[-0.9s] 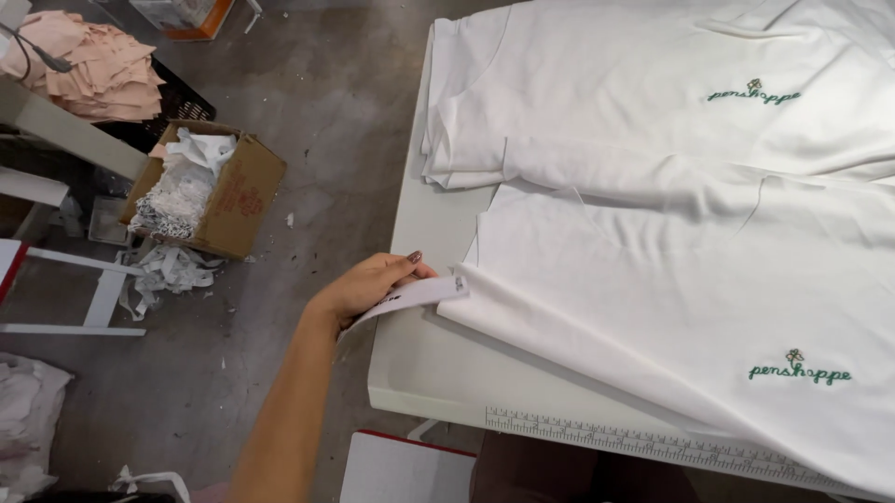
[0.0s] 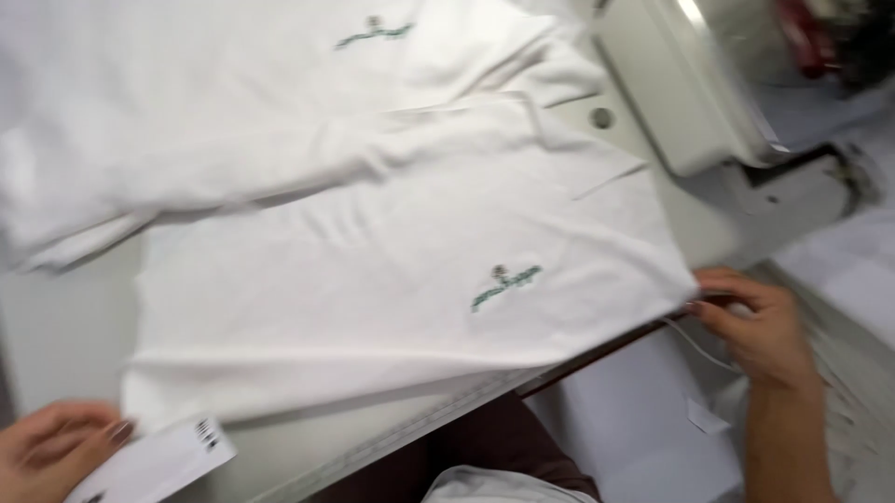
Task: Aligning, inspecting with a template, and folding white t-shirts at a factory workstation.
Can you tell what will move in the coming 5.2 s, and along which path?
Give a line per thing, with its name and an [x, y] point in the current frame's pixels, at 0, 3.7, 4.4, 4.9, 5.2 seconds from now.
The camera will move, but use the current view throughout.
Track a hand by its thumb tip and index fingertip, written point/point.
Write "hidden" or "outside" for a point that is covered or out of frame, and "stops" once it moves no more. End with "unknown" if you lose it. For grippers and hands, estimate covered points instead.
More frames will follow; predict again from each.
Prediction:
white t-shirt with green logo: [399, 272] outside [408, 292] [430, 318] [411, 333]
curved cardboard template: [140, 472] hidden hidden hidden outside
right hand: [693, 310]/[697, 290] outside [715, 245]/[706, 244] [711, 272]/[710, 274] [670, 230]/[660, 226]

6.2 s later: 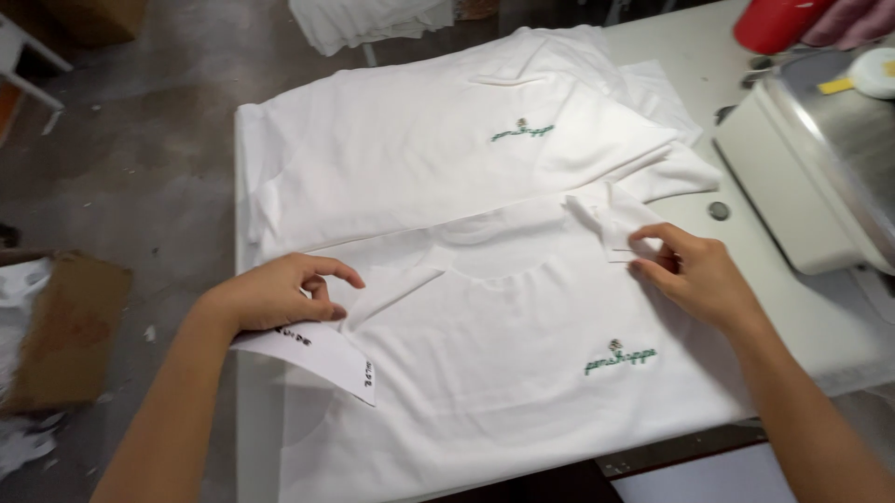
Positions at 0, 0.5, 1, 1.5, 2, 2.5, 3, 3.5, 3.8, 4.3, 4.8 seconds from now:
white t-shirt with green logo: [520, 361] [520, 358] [521, 360] [523, 361] [611, 319] [492, 333] [476, 332] [504, 341] [505, 337] [498, 332] [508, 332]
curved cardboard template: [291, 344] [325, 319] [310, 316] [266, 313] [444, 352] [604, 291] [674, 294] [768, 389] [753, 380] [803, 417] outside
left hand: [334, 310]/[356, 291] [369, 292]/[364, 282] [337, 279]/[335, 275] [301, 247]/[310, 253] [521, 270]/[546, 303] [406, 320]/[378, 274] [412, 292]/[387, 252] [600, 207]/[596, 207] [595, 195]/[592, 192] [711, 372]/[720, 317] [734, 351]/[750, 336]
right hand: [638, 270]/[635, 247] [712, 197]/[710, 188] [650, 217]/[651, 219] [649, 217]/[625, 202] [624, 449]/[607, 441] [717, 340]/[703, 329] [829, 364]/[825, 351] outside [890, 466]/[876, 457] outside outside

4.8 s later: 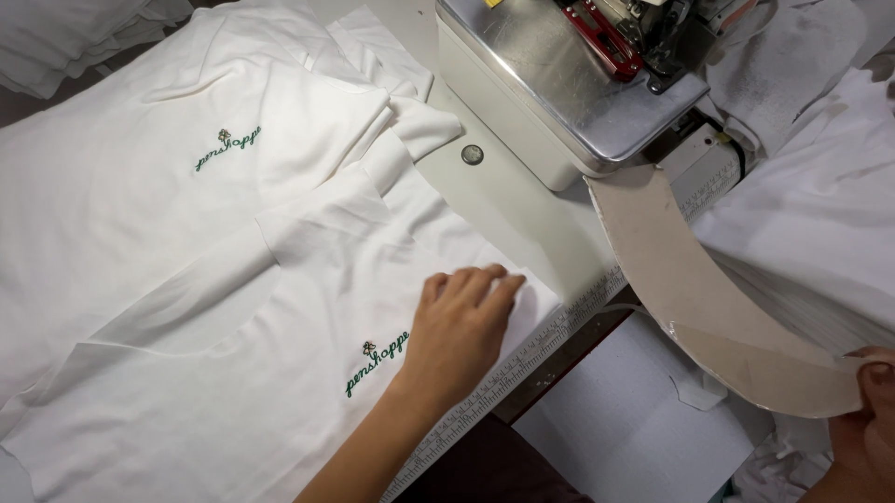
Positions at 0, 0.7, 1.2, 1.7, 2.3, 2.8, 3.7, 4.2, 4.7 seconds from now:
white t-shirt with green logo: [273, 391] [265, 390] [269, 390] [297, 391] [312, 405] [313, 402] [282, 427] [299, 421] [310, 422]
curved cardboard template: [695, 310] [677, 309] [672, 318] [666, 318] [659, 317] [644, 317] [644, 305] [638, 305] [634, 309]
left hand: [507, 301]/[515, 279] [494, 267]/[490, 262] [539, 335]/[548, 299] [308, 226]/[289, 203] [368, 208]/[360, 205] [355, 211]/[349, 197] [282, 235]/[267, 237] [331, 208]/[327, 202] [377, 233]/[365, 233]
right hand: [872, 363]/[852, 360] [846, 353]/[834, 349] [843, 353]/[834, 353] unknown

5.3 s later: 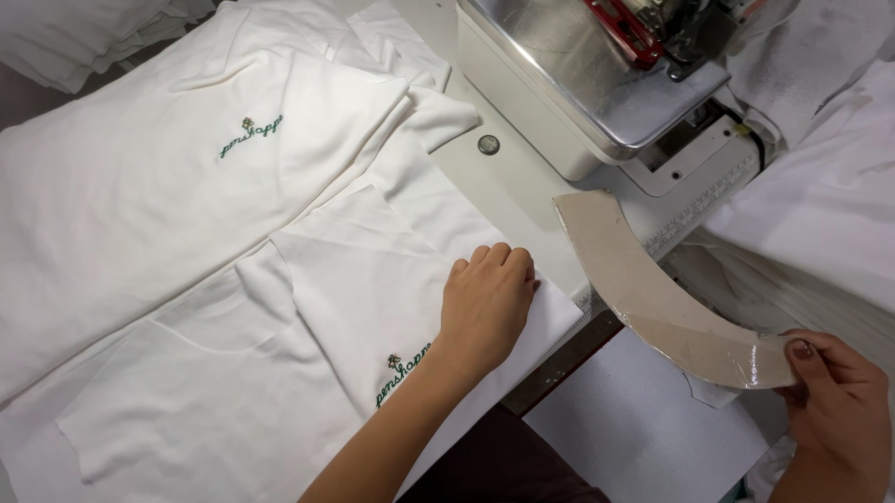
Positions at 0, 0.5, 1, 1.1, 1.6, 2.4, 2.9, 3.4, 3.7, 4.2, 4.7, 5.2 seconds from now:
white t-shirt with green logo: [301, 405] [302, 402] [288, 414] [280, 418] [284, 408] stops
curved cardboard template: [649, 307] [658, 308] [649, 335] [527, 312] [431, 298] [433, 290] [431, 287] [432, 286] [412, 283] stops
left hand: [529, 279]/[518, 282] [533, 281]/[517, 286] [419, 356]/[372, 288] [421, 362]/[358, 288] [426, 286]/[367, 215] [443, 286]/[369, 199] [443, 282]/[370, 197] [445, 279]/[369, 195] [448, 282]/[399, 224] [472, 310]/[406, 236] [459, 303]/[405, 255] [463, 310]/[405, 254]
right hand: [795, 343]/[784, 338] [804, 342]/[796, 337] [801, 335]/[819, 365] [713, 319]/[711, 321] [543, 299]/[538, 289] [535, 335]/[536, 310] [542, 325]/[538, 306] [543, 320]/[538, 302] [543, 321]/[539, 303] [449, 248]/[417, 234] [340, 237]/[332, 232] [337, 243]/[333, 237]

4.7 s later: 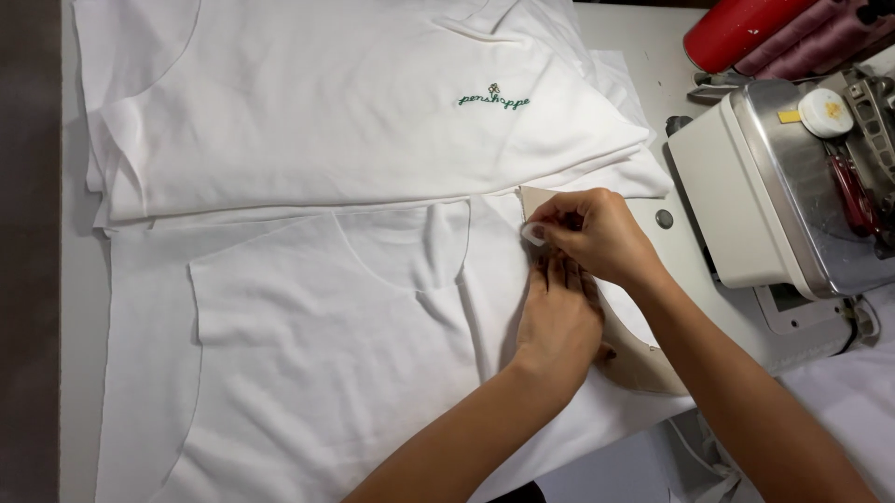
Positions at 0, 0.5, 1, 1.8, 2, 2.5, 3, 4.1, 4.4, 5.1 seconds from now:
white tailor's chalk: [533, 233] [537, 233] [523, 191] [643, 333] [632, 338] [556, 292] [625, 340] [801, 375] [756, 375] [721, 373]
left hand: [609, 342]/[577, 276] [607, 349]/[577, 274] [609, 345]/[581, 268] [601, 327]/[577, 254] [553, 281]/[551, 225] [554, 276]/[555, 223] [559, 278]/[556, 225] [651, 372]/[674, 374] [654, 376]/[674, 373] [664, 389]/[669, 381]
right hand: [541, 232]/[533, 223] [542, 236]/[538, 229] [530, 201]/[528, 199] [646, 339]/[647, 325] [635, 346]/[633, 330] [566, 298]/[564, 290] [636, 345]/[633, 336] [807, 379]/[809, 368] [762, 377]/[766, 367] [726, 379]/[730, 368]

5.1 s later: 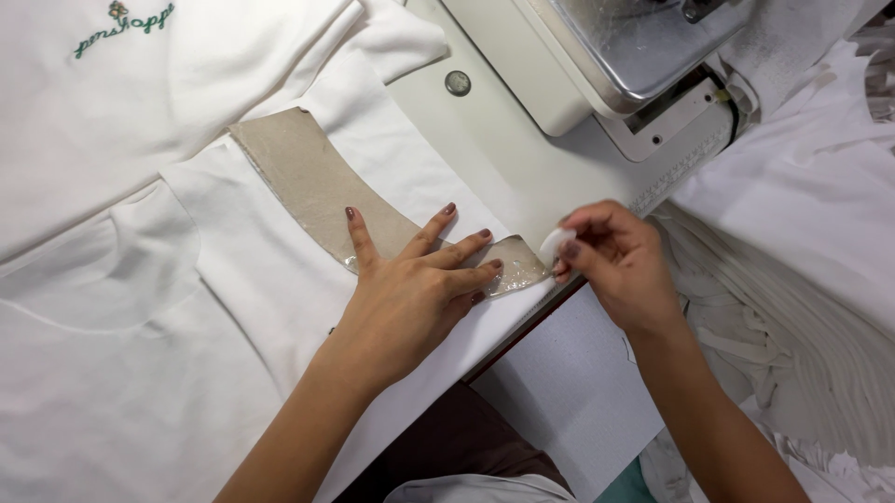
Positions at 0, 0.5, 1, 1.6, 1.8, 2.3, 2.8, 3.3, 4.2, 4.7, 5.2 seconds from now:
white t-shirt with green logo: [203, 384] [203, 384] [194, 379] [186, 375] [186, 375] [251, 395] [291, 365] [309, 357] [306, 361] [292, 360] [293, 353]
curved cardboard template: [371, 231] [371, 231] [334, 203] [336, 198] [336, 198] [387, 220] [466, 196] stops
white tailor's chalk: [555, 245] hidden hidden hidden [579, 216] hidden hidden hidden hidden hidden hidden
left hand: [485, 295]/[499, 279] [485, 293]/[500, 266] [454, 270]/[467, 245] [451, 265]/[468, 240] [468, 261]/[481, 233] [315, 352]/[258, 292] [82, 366]/[22, 328] outside [23, 347]/[2, 359] outside outside
right hand: [561, 249]/[563, 234] [494, 309]/[484, 306] [459, 280]/[440, 277] [557, 229]/[536, 234] [597, 206]/[583, 208] [428, 265]/[429, 191] [505, 261]/[514, 196] [492, 274]/[502, 206] [486, 265]/[496, 198] stops

